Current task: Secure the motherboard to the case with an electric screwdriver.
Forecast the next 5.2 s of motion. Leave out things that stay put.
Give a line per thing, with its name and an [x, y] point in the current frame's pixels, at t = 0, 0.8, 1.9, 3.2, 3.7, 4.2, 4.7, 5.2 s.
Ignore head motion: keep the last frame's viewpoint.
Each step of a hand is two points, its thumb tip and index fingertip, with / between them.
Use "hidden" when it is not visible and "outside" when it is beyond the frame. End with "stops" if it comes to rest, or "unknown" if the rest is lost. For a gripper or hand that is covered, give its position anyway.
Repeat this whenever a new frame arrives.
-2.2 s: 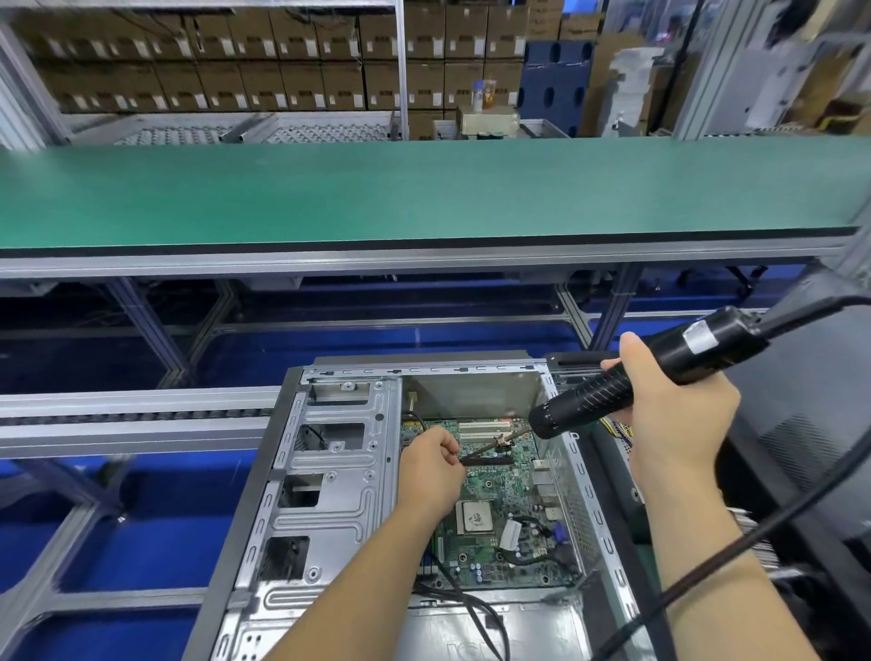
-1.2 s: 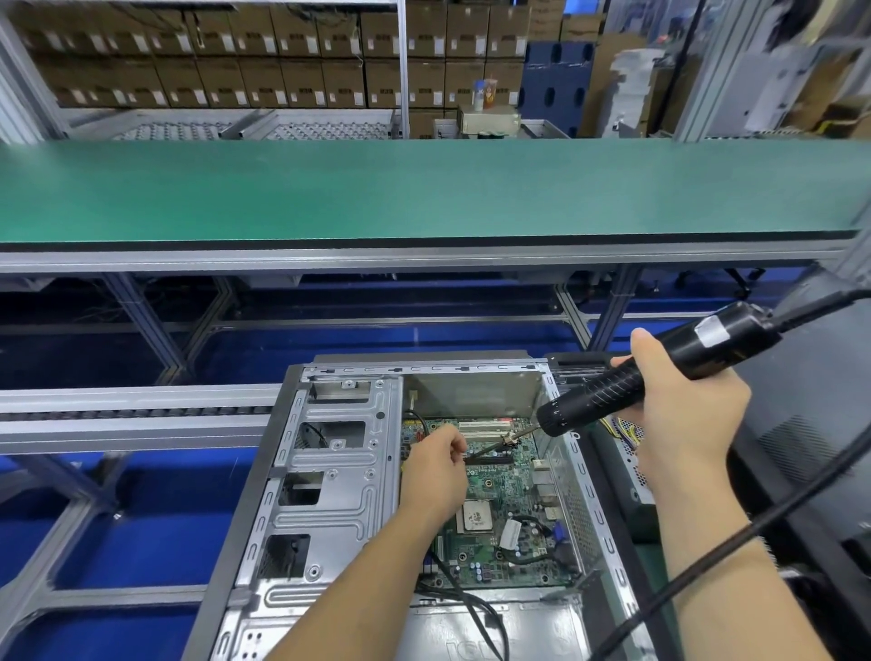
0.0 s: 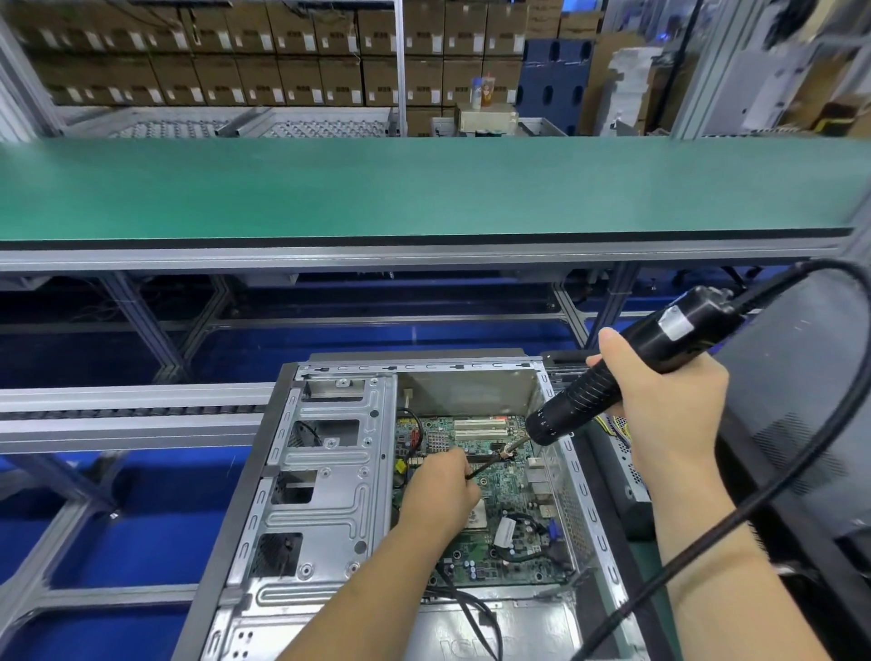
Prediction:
black electric screwdriver: [630, 365] [587, 370] [573, 376] [573, 376] [550, 393] [544, 393] [565, 313] [550, 320]
left hand: [468, 481]/[464, 483] [457, 490]/[454, 495] [463, 486]/[458, 491] [461, 487]/[458, 491] [462, 493]/[464, 495] [470, 486]/[470, 495] [485, 421]/[491, 400] [522, 395]/[530, 389]
right hand: [602, 333]/[612, 340] [548, 350]/[561, 348] [529, 365]/[545, 352] [528, 366]/[543, 364] [500, 410]/[507, 389] [495, 411]/[508, 388] [527, 307]/[551, 313] [516, 316]/[537, 319]

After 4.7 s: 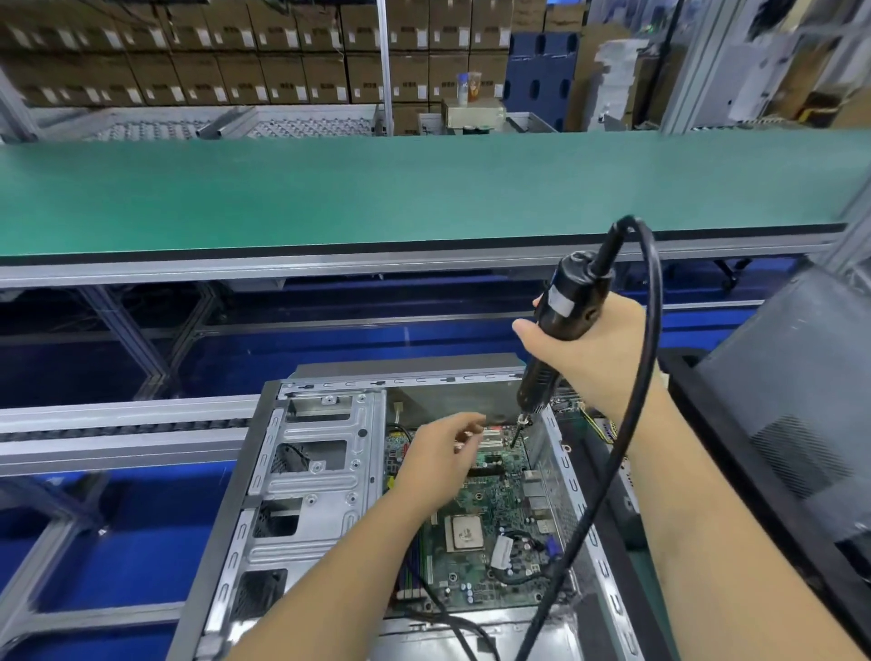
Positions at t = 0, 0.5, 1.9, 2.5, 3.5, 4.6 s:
black electric screwdriver: [558, 327] [543, 332] [526, 340] [522, 339] [520, 342] [539, 402]
left hand: [478, 436]/[484, 413] [515, 407]/[524, 401] [426, 394]/[432, 370] [426, 391]/[432, 371] [425, 392]/[433, 373] [511, 496]/[506, 484]
right hand: [518, 323]/[544, 328] [507, 329]/[529, 331] [494, 337]/[515, 343] [491, 336]/[512, 339] [489, 340]/[510, 348] [499, 377]/[527, 401]

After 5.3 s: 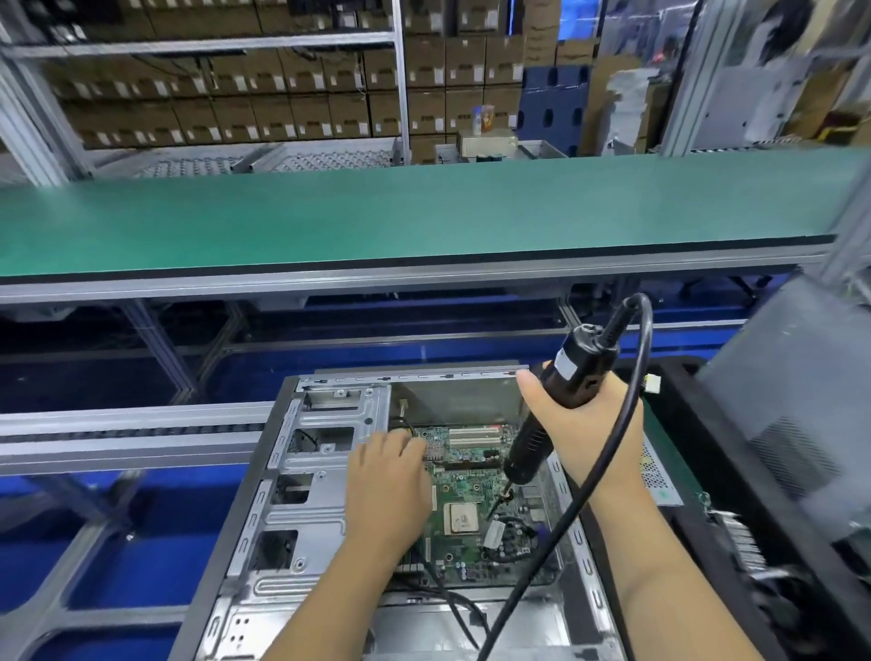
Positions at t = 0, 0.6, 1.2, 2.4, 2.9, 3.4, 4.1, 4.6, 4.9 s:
black electric screwdriver: [558, 401] [529, 414] [534, 406] [539, 416] [591, 393] [615, 376] [620, 372] [620, 372] [608, 371]
left hand: [422, 471]/[425, 459] [388, 470]/[398, 430] [438, 468]/[453, 457] [471, 508]/[475, 520] [455, 514]/[457, 519] [456, 506]/[461, 499] [459, 498]/[464, 490] [461, 495]/[469, 488] [441, 505]/[437, 501]
right hand: [519, 376]/[546, 397] [498, 387]/[519, 409] [505, 380]/[525, 402] [506, 392]/[527, 412] [562, 361]/[572, 373] [590, 338]/[599, 356] [595, 333]/[608, 348] [594, 334]/[602, 348] [578, 335]/[590, 348]

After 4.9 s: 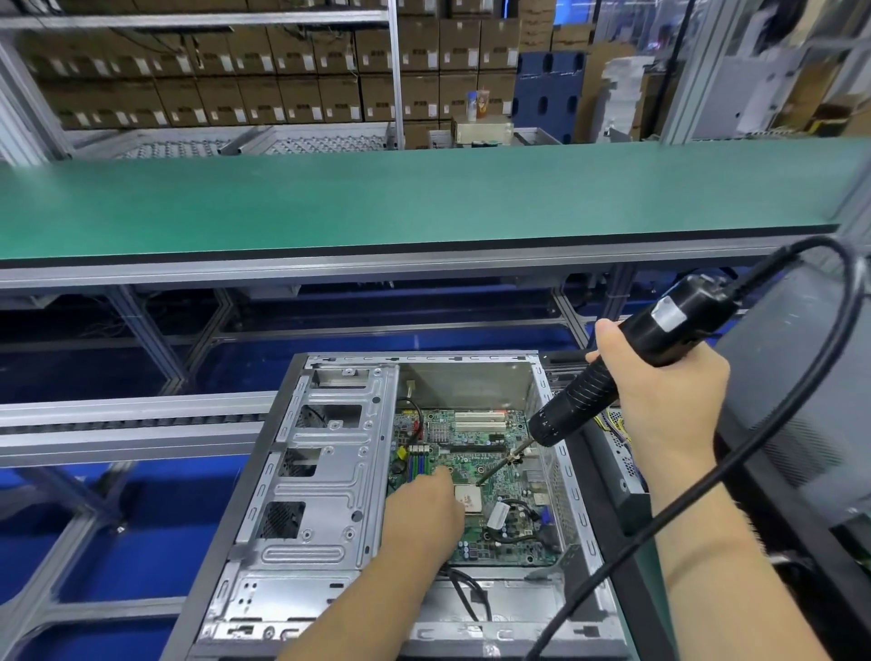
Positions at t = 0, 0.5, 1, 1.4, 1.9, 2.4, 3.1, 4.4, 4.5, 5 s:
black electric screwdriver: [630, 360] [596, 354] [562, 360] [572, 358] [564, 368] [557, 368] [458, 409] [435, 442] [435, 444] [422, 447]
left hand: [448, 495]/[443, 491] [497, 562]/[494, 540] [553, 572]/[536, 496] [441, 504]/[448, 518] [412, 587]/[409, 567] [419, 589]/[420, 596] [358, 431]/[363, 441] stops
right hand: [600, 323]/[611, 336] [564, 323]/[573, 335] [532, 332]/[534, 346] [541, 328]/[551, 347] [536, 339]/[540, 349] [525, 343]/[531, 349] [425, 398]/[441, 408] [396, 443]/[419, 452] [397, 448]/[417, 453] [389, 464]/[401, 454]

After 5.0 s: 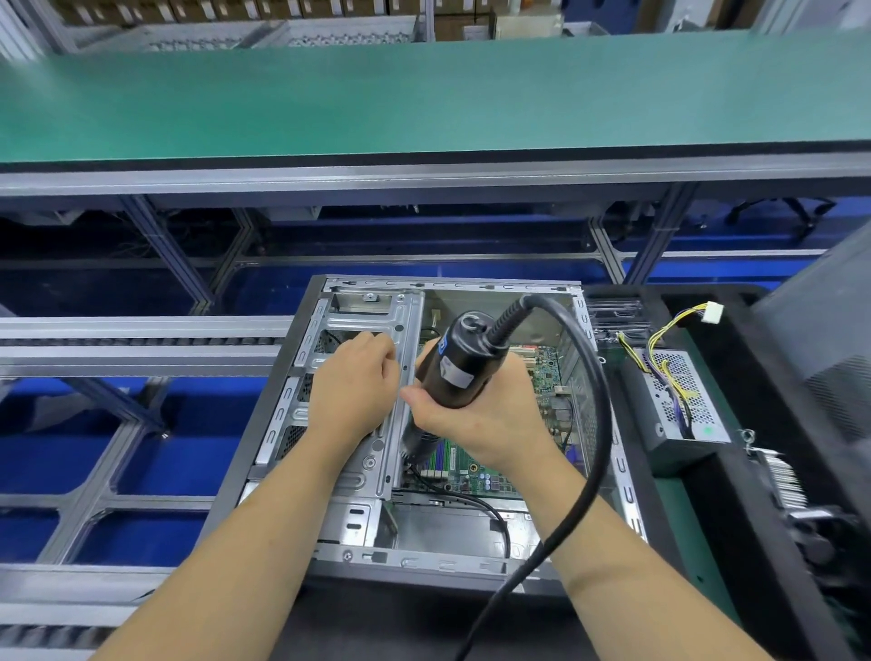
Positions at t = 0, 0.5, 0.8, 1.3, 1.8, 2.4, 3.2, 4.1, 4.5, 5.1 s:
black electric screwdriver: [450, 379] [463, 377] [472, 377] [476, 374] [471, 371] [473, 372] [482, 373] [475, 377] [473, 377] [469, 380]
right hand: [413, 395]/[427, 385] [422, 376]/[441, 385] [430, 380]/[448, 378] [432, 377]/[445, 363] [427, 371]/[445, 363] [430, 372]/[446, 366] [438, 367]/[451, 359] [436, 375]/[449, 370] [430, 379]/[450, 383] [429, 381]/[447, 382]

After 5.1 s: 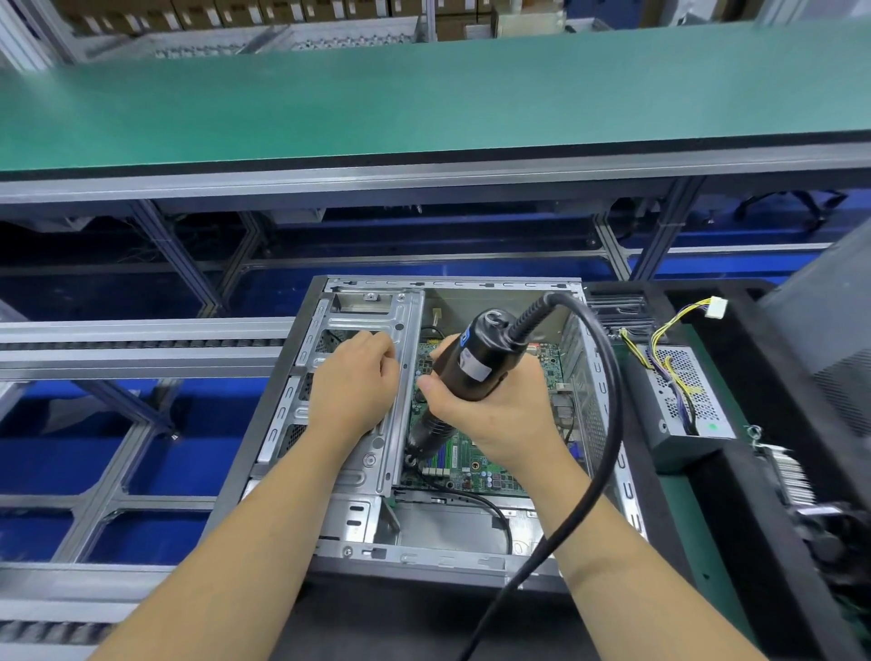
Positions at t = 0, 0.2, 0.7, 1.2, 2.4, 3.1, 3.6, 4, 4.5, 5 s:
black electric screwdriver: [465, 377] [483, 375] [465, 383] [474, 376] [509, 377] [545, 348] [623, 272] [637, 269] [639, 278] [620, 275]
open computer case with motherboard: [441, 418] [441, 418] [441, 418] [441, 418] [441, 418] [441, 418] [439, 419] [441, 413] [474, 416] [464, 410]
left hand: [383, 359]/[386, 368] [383, 358]/[385, 368] [383, 359]/[386, 367] [384, 357]/[386, 366] [446, 371]/[449, 380] [440, 373]/[447, 361] [414, 395]/[404, 333] [410, 350]/[466, 324] [447, 351]/[488, 307] [410, 397]/[410, 406]
right hand: [425, 378]/[444, 379] [440, 373]/[453, 366] [422, 383]/[442, 377] [433, 372]/[450, 374] [466, 369]/[487, 375] [505, 325]/[522, 332] [581, 235]/[585, 243] [594, 230]/[602, 246] [605, 237]/[609, 245] [583, 243]/[596, 255]

